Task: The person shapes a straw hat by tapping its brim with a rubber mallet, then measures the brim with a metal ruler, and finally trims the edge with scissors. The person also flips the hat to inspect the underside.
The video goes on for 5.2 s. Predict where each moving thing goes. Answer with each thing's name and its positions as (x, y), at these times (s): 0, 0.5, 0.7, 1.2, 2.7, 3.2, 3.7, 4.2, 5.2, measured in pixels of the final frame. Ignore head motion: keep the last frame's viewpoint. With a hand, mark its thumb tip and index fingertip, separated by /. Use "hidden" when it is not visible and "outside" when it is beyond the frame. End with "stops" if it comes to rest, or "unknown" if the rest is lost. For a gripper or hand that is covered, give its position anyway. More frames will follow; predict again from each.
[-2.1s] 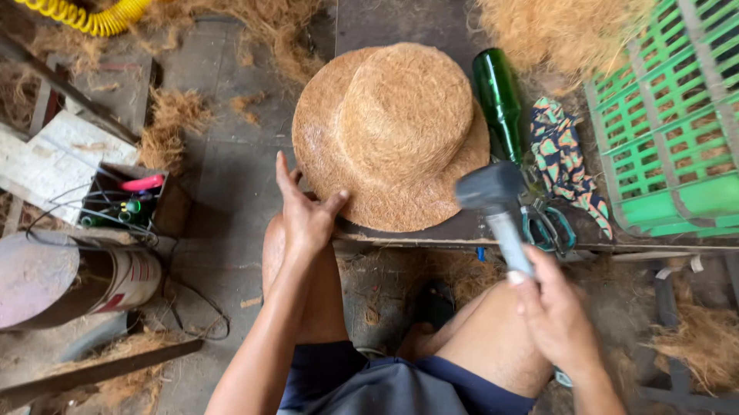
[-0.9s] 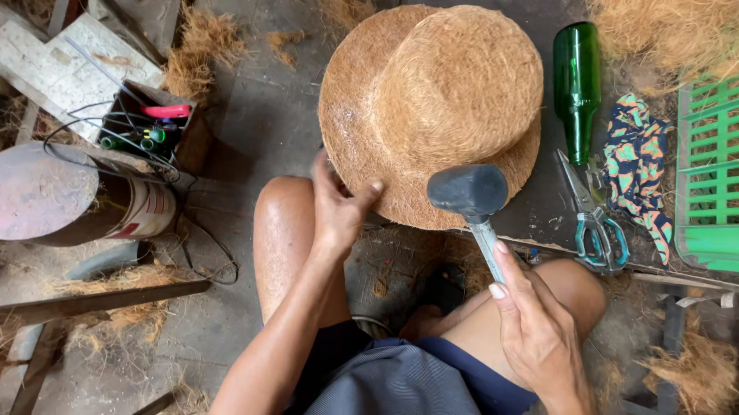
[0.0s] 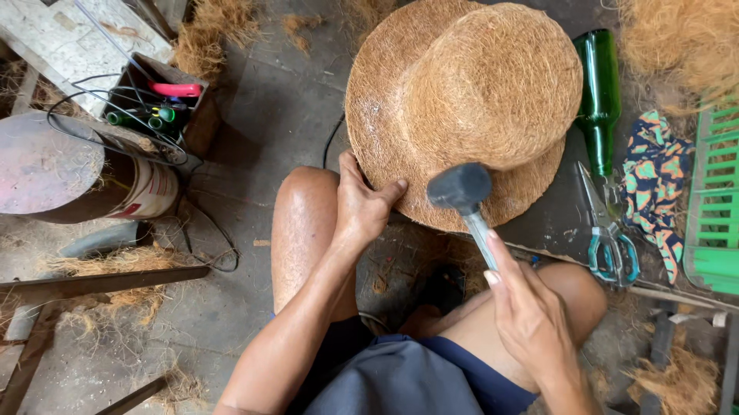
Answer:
straw hat: (460, 113) (464, 113) (464, 117) (464, 114) (466, 100) (465, 100) (467, 104) stops
rubber mallet: (477, 226) (483, 231) (493, 237) (506, 242) (498, 225) (514, 235) (561, 241) (515, 231) (562, 238)
left hand: (402, 181)/(370, 156) (403, 181)/(373, 153) (404, 179)/(373, 153) (403, 179)/(372, 150) (403, 170)/(378, 139) (415, 176)/(363, 138) (403, 166)/(376, 143) (404, 165)/(379, 141) (427, 177)/(380, 136)
right hand: (498, 278)/(492, 235) (500, 282)/(496, 240) (501, 282)/(508, 246) (512, 288)/(521, 250) (509, 274)/(512, 229) (526, 282)/(530, 243) (565, 296)/(578, 258) (527, 281)/(532, 238) (564, 288)/(582, 253)

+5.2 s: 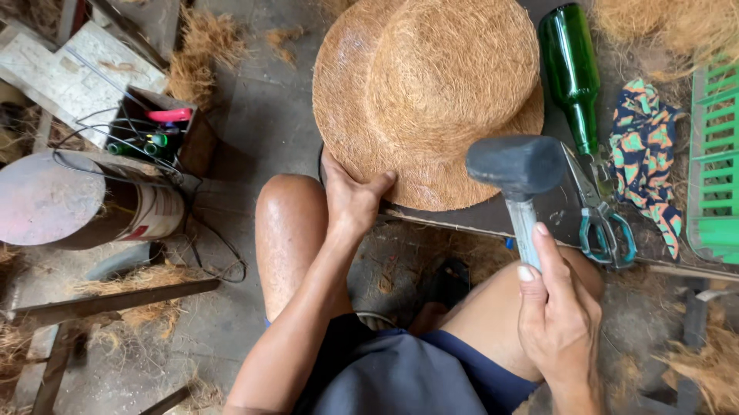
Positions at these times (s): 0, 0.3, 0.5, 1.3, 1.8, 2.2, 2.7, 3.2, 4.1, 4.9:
straw hat: (428, 97) (429, 94) (430, 93) (430, 90) (441, 97) stops
rubber mallet: (523, 221) (491, 213) (481, 207) (493, 206) (518, 219) (497, 218) (504, 244) (517, 227) (504, 210) (543, 210)
left hand: (391, 173)/(344, 137) (392, 169)/(344, 133) (392, 169)/(345, 134) (390, 168)/(345, 134) (371, 137)/(318, 115) (405, 178)/(347, 136) (400, 175)/(342, 134) (403, 179)/(368, 138) (431, 201)/(417, 162) (456, 225)/(470, 192)
right hand: (528, 272)/(543, 234) (508, 266)/(506, 220) (499, 256)/(496, 213) (512, 258)/(508, 213) (529, 269)/(537, 229) (511, 265)/(516, 227) (515, 286)/(520, 252) (531, 279)/(535, 239) (523, 266)/(522, 218) (559, 266)/(563, 223)

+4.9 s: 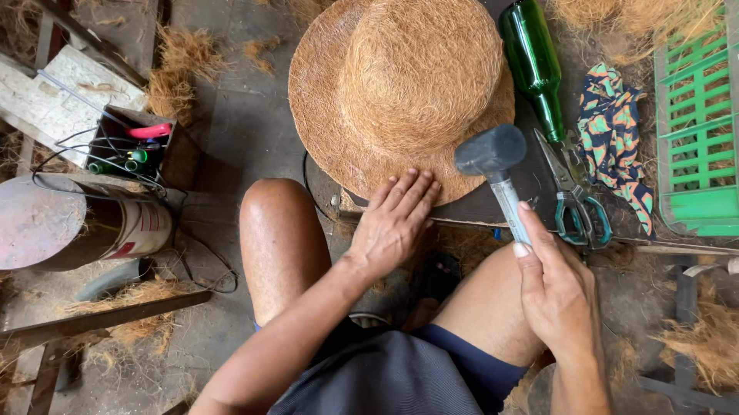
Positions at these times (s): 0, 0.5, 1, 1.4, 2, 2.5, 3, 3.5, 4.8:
straw hat: (402, 97) (393, 103) (389, 108) (390, 105) (407, 115) (403, 111) (403, 112) (401, 112) (417, 108)
rubber mallet: (506, 196) (463, 204) (458, 207) (547, 224) (487, 227) (469, 217) (492, 212) (485, 217) (518, 211)
left hand: (429, 218)/(439, 185) (404, 223)/(416, 194) (406, 229)/(413, 195) (352, 179)/(287, 146) (364, 176)/(337, 153) (404, 211)/(386, 174) (404, 214)/(386, 175) (402, 213)/(383, 176) (444, 234)/(441, 184)
right hand: (525, 249)/(525, 207) (483, 255)/(475, 210) (477, 258)/(473, 212) (535, 255)/(561, 215) (501, 281)/(504, 239) (488, 269)/(484, 229) (504, 263)/(507, 222) (493, 266)/(500, 227) (528, 263)/(536, 222)

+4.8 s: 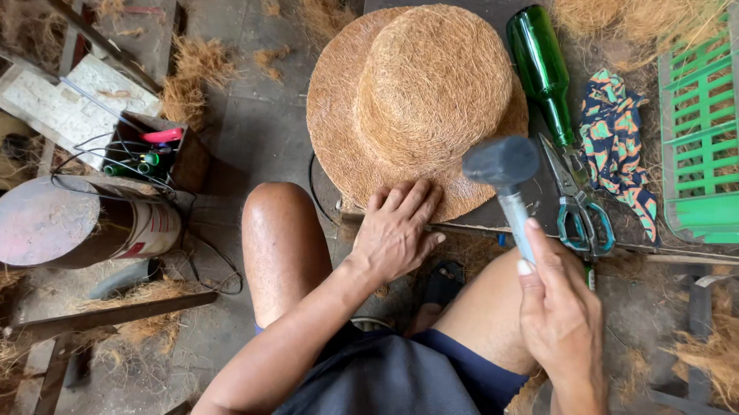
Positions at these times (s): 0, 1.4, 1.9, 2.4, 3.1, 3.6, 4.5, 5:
straw hat: (417, 113) (417, 113) (416, 114) (411, 117) (409, 117) (404, 108) stops
rubber mallet: (515, 213) (483, 219) (521, 236) (487, 219) (499, 210) (518, 230) (501, 210) (470, 206)
left hand: (443, 237)/(440, 188) (432, 225)/(427, 186) (385, 222)/(404, 194) (436, 244)/(432, 197) (436, 232)/(438, 193) (387, 216)/(407, 186) (414, 233)/(431, 194) (415, 230)/(414, 195)
right hand: (525, 265)/(532, 224) (497, 271)/(499, 224) (527, 287)/(537, 248) (508, 273)/(503, 230) (515, 265)/(513, 217) (525, 281)/(535, 243) (515, 265)/(521, 223) (487, 259)/(486, 216)

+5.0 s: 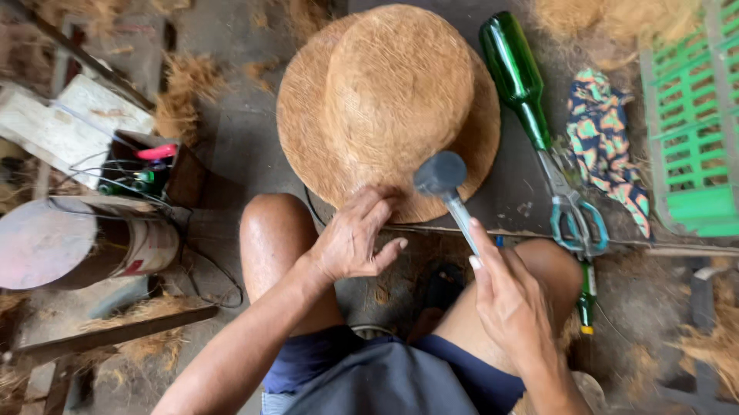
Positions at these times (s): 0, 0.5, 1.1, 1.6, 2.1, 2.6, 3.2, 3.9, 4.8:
straw hat: (388, 114) (387, 114) (389, 118) (390, 116) (388, 116) (383, 120) (382, 120) (378, 125) (383, 136)
rubber mallet: (460, 212) (489, 195) (533, 208) (497, 220) (513, 168) (517, 184) (500, 180) (507, 196) (589, 160)
left hand: (404, 239)/(403, 205) (411, 238)/(419, 193) (397, 232)/(412, 200) (427, 243)/(434, 208) (452, 242)/(449, 185) (433, 256)/(430, 201) (463, 232)/(448, 176) (410, 259)/(425, 199) (404, 252)/(424, 209)
right hand: (479, 264)/(476, 222) (506, 250)/(506, 207) (541, 258)/(551, 217) (512, 271)/(517, 229) (524, 225)/(528, 178) (533, 231)/(534, 182) (516, 228)/(515, 182) (519, 247)/(525, 203) (582, 187)/(602, 162)

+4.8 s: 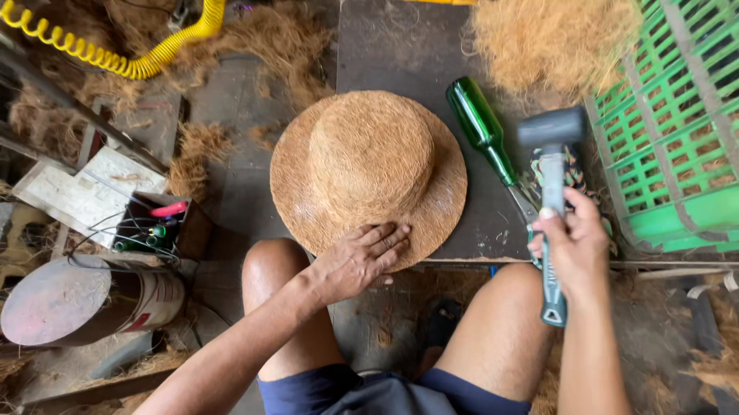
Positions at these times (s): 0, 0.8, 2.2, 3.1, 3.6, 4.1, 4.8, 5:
straw hat: (368, 181) (371, 180) (375, 175) (371, 149) stops
rubber mallet: (553, 191) (557, 193) (560, 190) (560, 190) (571, 161) (585, 136) stops
left hand: (394, 282)/(408, 242) (285, 201)/(271, 189) (285, 188)/(278, 185) (335, 223)/(318, 214) (337, 237)/(320, 226) (502, 269)/(507, 252) (547, 258)/(542, 242) (549, 255)/(541, 238)
right hand: (544, 214)/(559, 191) (558, 207)/(574, 182) (467, 198)/(474, 189) (564, 270)/(570, 250) (598, 226)/(614, 197) (623, 242)/(620, 238) (493, 292)/(506, 275) (492, 289)/(502, 272)

